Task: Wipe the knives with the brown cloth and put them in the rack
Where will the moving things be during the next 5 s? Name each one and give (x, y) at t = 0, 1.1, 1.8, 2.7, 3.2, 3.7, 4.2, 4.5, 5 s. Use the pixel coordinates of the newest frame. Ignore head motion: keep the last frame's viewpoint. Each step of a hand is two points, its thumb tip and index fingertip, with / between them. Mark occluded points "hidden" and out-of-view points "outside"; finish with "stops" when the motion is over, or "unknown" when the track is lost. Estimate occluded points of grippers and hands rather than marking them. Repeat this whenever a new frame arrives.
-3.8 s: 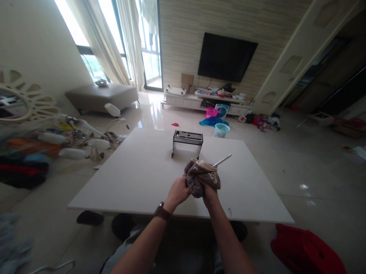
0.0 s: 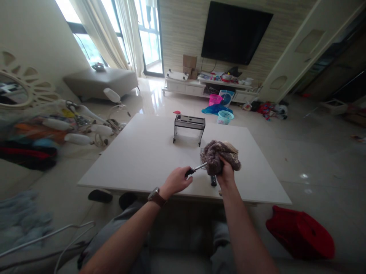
brown patterned cloth: hidden (226, 156) (220, 157) (205, 161) (203, 162) (211, 158) (216, 157) (201, 161) (201, 162)

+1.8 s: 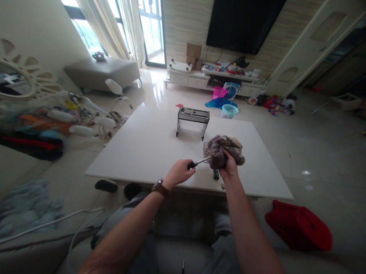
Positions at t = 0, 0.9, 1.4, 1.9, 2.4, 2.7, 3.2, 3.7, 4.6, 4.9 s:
brown patterned cloth: (224, 151) (209, 154) (206, 155) (215, 151) (220, 151) (205, 155) stops
right hand: (221, 149)/(222, 147) (206, 153)/(208, 151) (202, 154)/(205, 152) (213, 149)/(215, 147) (216, 150)/(217, 148) (201, 154)/(203, 152) stops

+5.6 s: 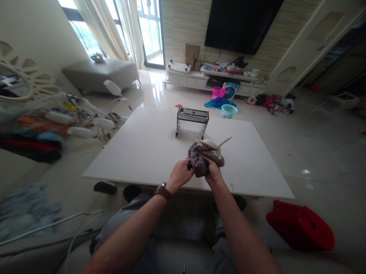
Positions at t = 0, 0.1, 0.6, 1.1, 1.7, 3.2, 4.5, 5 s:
brown patterned cloth: (205, 156) (207, 155) (228, 151) (205, 157) (209, 154) (217, 151) (218, 151) (228, 150)
right hand: (201, 155)/(203, 154) (203, 155)/(204, 153) (225, 149)/(225, 147) (200, 157)/(204, 153) (206, 154)/(210, 150) (215, 149)/(218, 147) (214, 150)/(218, 148) (225, 149)/(227, 147)

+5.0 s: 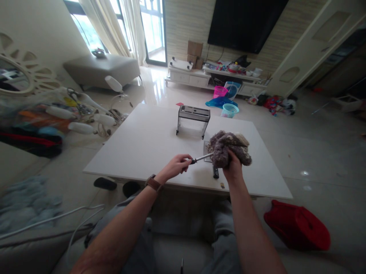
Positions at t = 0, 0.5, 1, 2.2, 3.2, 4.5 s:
brown patterned cloth: (229, 148) (211, 153) (248, 149) (188, 152) (190, 154) (173, 140)
sharpening steel with black handle: (209, 155) (210, 152) (203, 152) (165, 126) (202, 133) (178, 144)
left hand: (193, 161)/(193, 164) (197, 158)/(193, 166) (190, 159)/(186, 166) (184, 149)/(175, 151) (199, 158)/(197, 157) (163, 135)/(171, 133)
right hand: (226, 148)/(228, 146) (207, 152)/(212, 148) (246, 148)/(246, 145) (215, 154)/(218, 154) (195, 154)/(196, 155) (190, 163)/(189, 160)

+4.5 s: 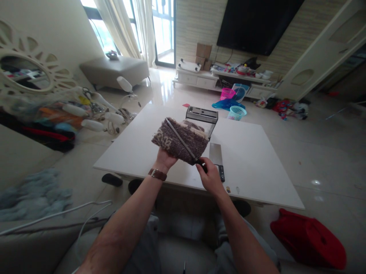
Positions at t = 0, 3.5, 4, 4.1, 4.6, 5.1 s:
brown patterned cloth: (180, 141) (184, 147) (192, 149) (188, 146) (178, 143) (179, 143)
left hand: (171, 135)/(179, 133) (178, 138)/(181, 133) (191, 145)/(189, 141) (186, 142)/(184, 138) (175, 135)/(181, 128) (176, 134)/(181, 129)
right hand: (197, 164)/(196, 161) (194, 162)/(192, 169) (195, 162)/(194, 167) (195, 163)/(193, 168) (190, 166)/(190, 171) (190, 166)/(190, 171)

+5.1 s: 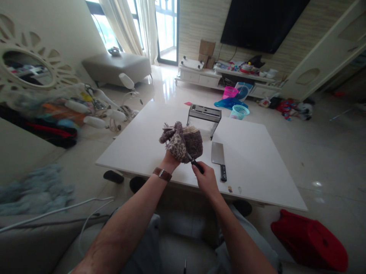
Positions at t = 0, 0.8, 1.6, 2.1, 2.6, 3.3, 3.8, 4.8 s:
brown patterned cloth: (182, 142) (182, 142) (182, 143) (182, 143) (182, 143) (175, 139) (179, 140) (176, 138)
left hand: (178, 132)/(184, 127) (179, 134)/(185, 128) (179, 136)/(185, 130) (179, 136)/(185, 129) (178, 135)/(184, 129) (170, 131)/(178, 125) (174, 132)/(181, 126) (167, 132)/(174, 124)

